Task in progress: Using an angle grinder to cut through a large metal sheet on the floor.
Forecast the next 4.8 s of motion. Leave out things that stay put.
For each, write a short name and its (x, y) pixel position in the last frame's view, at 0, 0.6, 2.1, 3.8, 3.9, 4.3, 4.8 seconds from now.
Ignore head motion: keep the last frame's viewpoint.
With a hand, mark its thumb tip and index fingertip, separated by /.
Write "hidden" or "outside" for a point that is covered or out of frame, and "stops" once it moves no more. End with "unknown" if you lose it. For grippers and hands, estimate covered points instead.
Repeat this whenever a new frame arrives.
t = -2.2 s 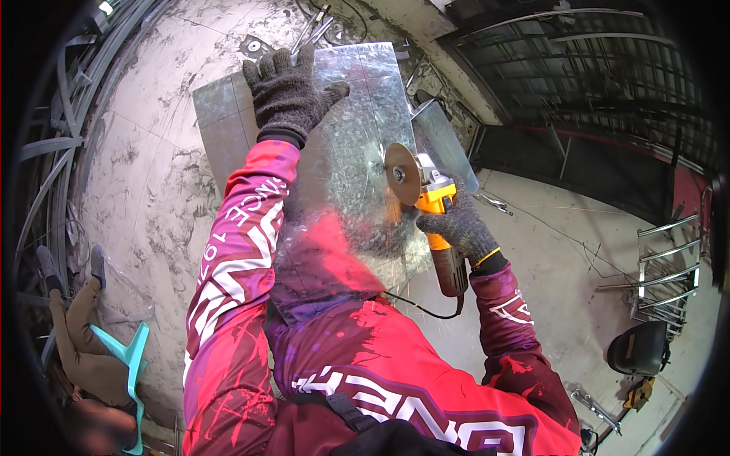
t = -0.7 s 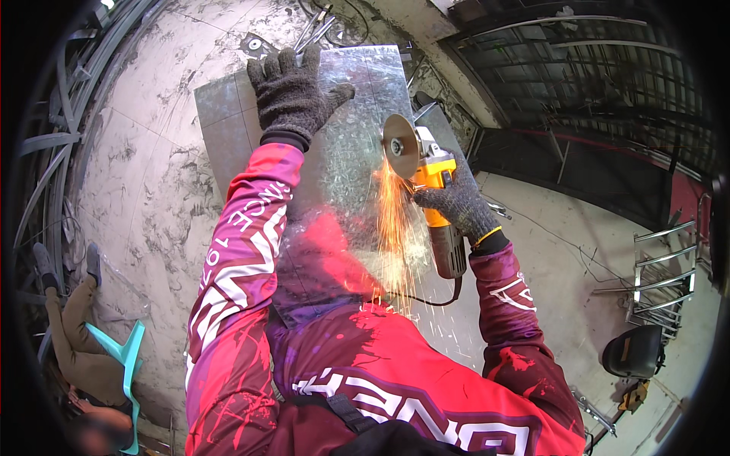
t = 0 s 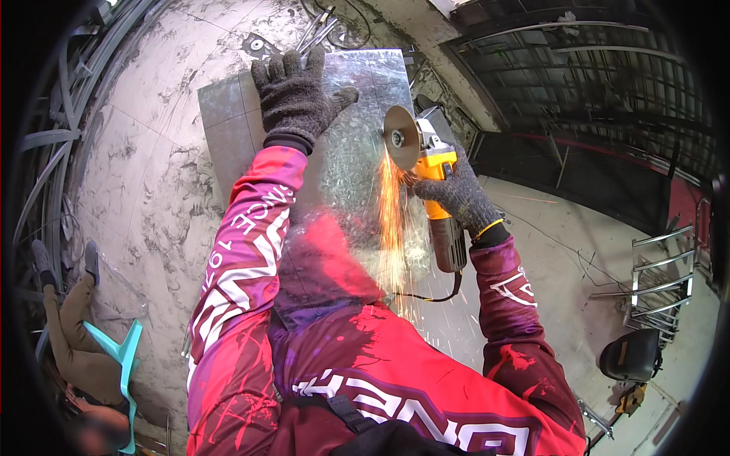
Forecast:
yellow angle grinder: (433, 168) (433, 156) (429, 130) (422, 92) (421, 91) stops
right hand: (414, 185)/(430, 151) (414, 177)/(430, 141) (411, 149)/(424, 118) (403, 111)/(421, 83) (403, 109)/(421, 82) (399, 99)/(418, 73) (398, 105)/(416, 74)

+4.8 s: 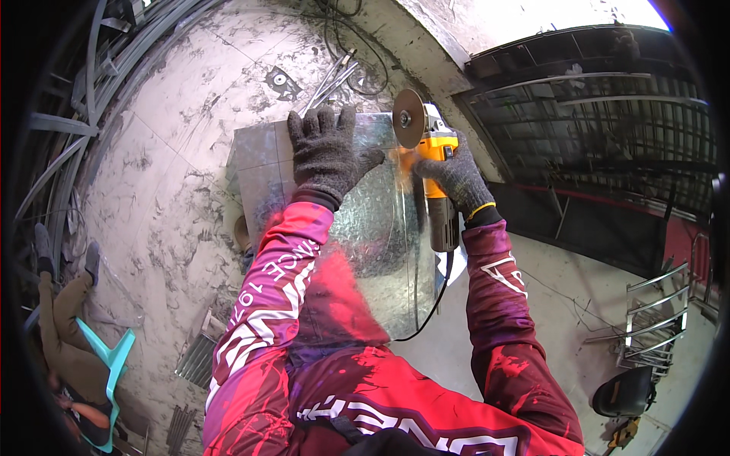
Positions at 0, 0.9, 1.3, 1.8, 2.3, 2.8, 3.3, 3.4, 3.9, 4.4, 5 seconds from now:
yellow angle grinder: (437, 148) (436, 143) (435, 146) (437, 145) (435, 146) (434, 143) (433, 139) (434, 141) (435, 155) (434, 175) (436, 199)
right hand: (417, 165)/(435, 135) (417, 160)/(437, 131) (416, 164)/(435, 131) (417, 160)/(437, 132) (416, 164)/(435, 132) (416, 160)/(435, 129) (414, 156)/(433, 124) (414, 158)/(434, 126) (414, 173)/(435, 140) (414, 192)/(435, 160) (415, 216)/(435, 183)

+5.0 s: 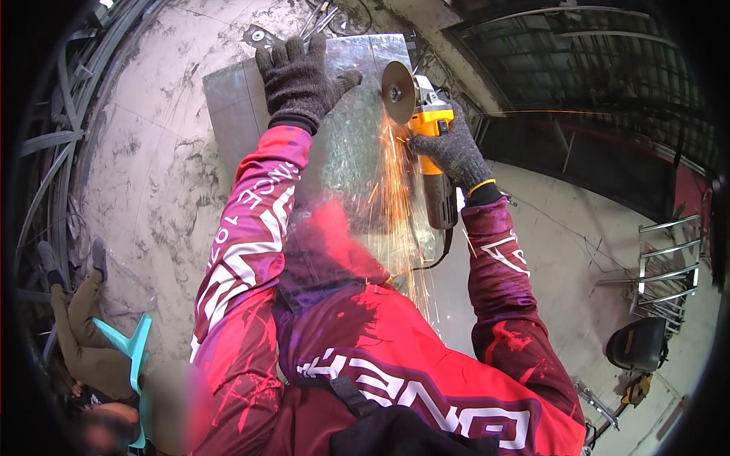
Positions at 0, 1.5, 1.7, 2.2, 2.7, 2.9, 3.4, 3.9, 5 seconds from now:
yellow angle grinder: (431, 124) (437, 188) (436, 196) (438, 218) (438, 233) (439, 237) (439, 252) (440, 266) (448, 302)
right hand: (410, 143)/(429, 109) (417, 204)/(431, 173) (417, 213)/(433, 176) (419, 235)/(441, 191) (422, 248)/(440, 206) (423, 253)/(441, 211) (424, 267)/(442, 227) (426, 283)/(445, 245) (437, 318)/(455, 281)

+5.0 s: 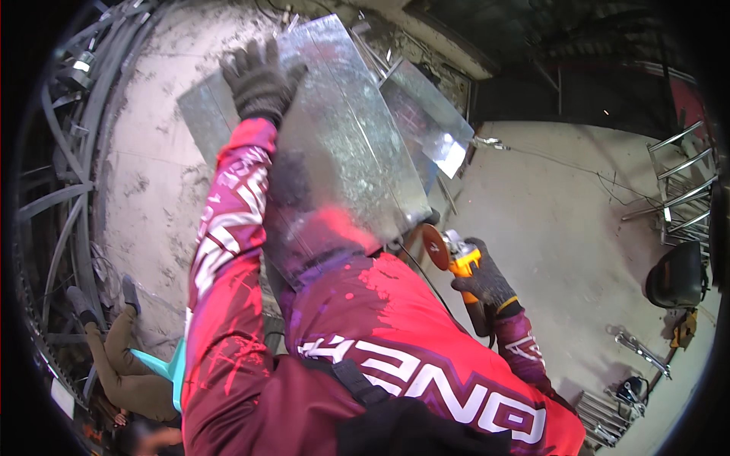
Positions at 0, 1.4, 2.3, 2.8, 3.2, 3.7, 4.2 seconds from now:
yellow angle grinder: (463, 263) (457, 227) (466, 226) (463, 226) (466, 229) (461, 227) (454, 226)
large galvanized metal sheet: (311, 146) (286, 144) (273, 139) (275, 138) (283, 140) (274, 159) (276, 148)
left hand: (301, 69)/(269, 42) (261, 247)/(257, 242) (192, 243)/(174, 247) (282, 235)/(294, 233) (274, 232)/(277, 231) (245, 236)/(250, 229) (227, 232)/(232, 230)
right hand: (455, 282)/(466, 241) (446, 235)/(456, 210) (456, 236)/(461, 212) (452, 237)/(456, 215) (456, 240)/(460, 214) (449, 240)/(451, 215) (444, 236)/(448, 214)

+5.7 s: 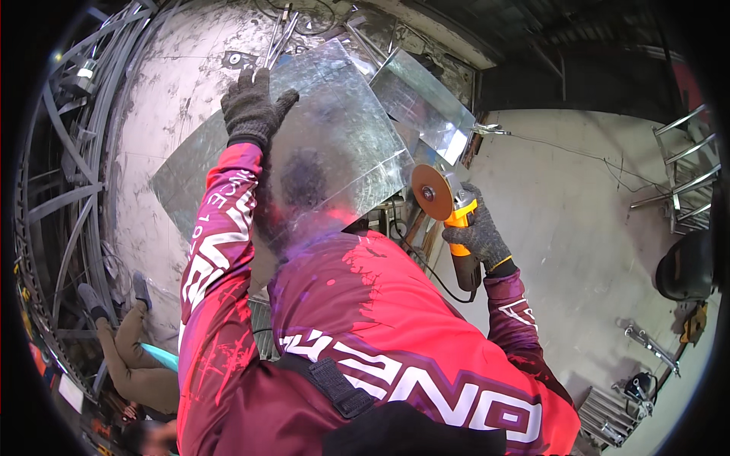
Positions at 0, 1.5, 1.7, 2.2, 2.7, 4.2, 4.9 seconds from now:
left hand: (292, 92)/(262, 66) (300, 97)/(269, 77) stops
right hand: (445, 232)/(458, 185) (439, 245)/(443, 199) (438, 245)/(442, 200) (439, 246)/(443, 201) (440, 246)/(443, 203) (436, 243)/(441, 201) (433, 235)/(440, 196)

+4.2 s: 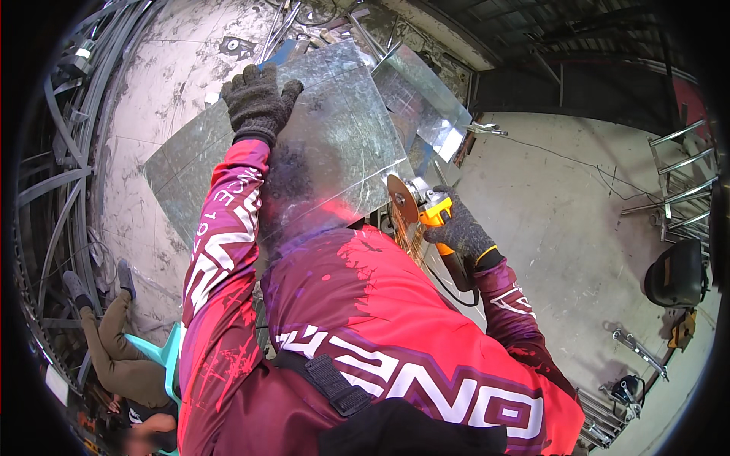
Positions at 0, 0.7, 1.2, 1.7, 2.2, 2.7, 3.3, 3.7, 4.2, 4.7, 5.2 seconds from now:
yellow angle grinder: (435, 212) (433, 206) (430, 202) (428, 197) (427, 192) (426, 188) (424, 181) (423, 177) (423, 171) (421, 165) (419, 158)
left hand: (295, 83)/(267, 64) (295, 84)/(267, 63) (296, 84)/(267, 65) (299, 85)/(269, 66) (296, 84)/(269, 64) (297, 85)/(270, 65) (299, 86)/(272, 66) (301, 87)/(273, 67) (303, 89)/(274, 67) (306, 91)/(278, 71) (308, 93)/(280, 73)
right hand: (425, 236)/(432, 194) (422, 228)/(431, 188) (419, 225)/(428, 180) (417, 220)/(426, 177) (415, 213)/(425, 172) (412, 207)/(425, 167) (409, 201)/(421, 161) (411, 198)/(423, 155) (409, 191)/(422, 149) (407, 186)/(420, 146) (406, 179)/(417, 137)

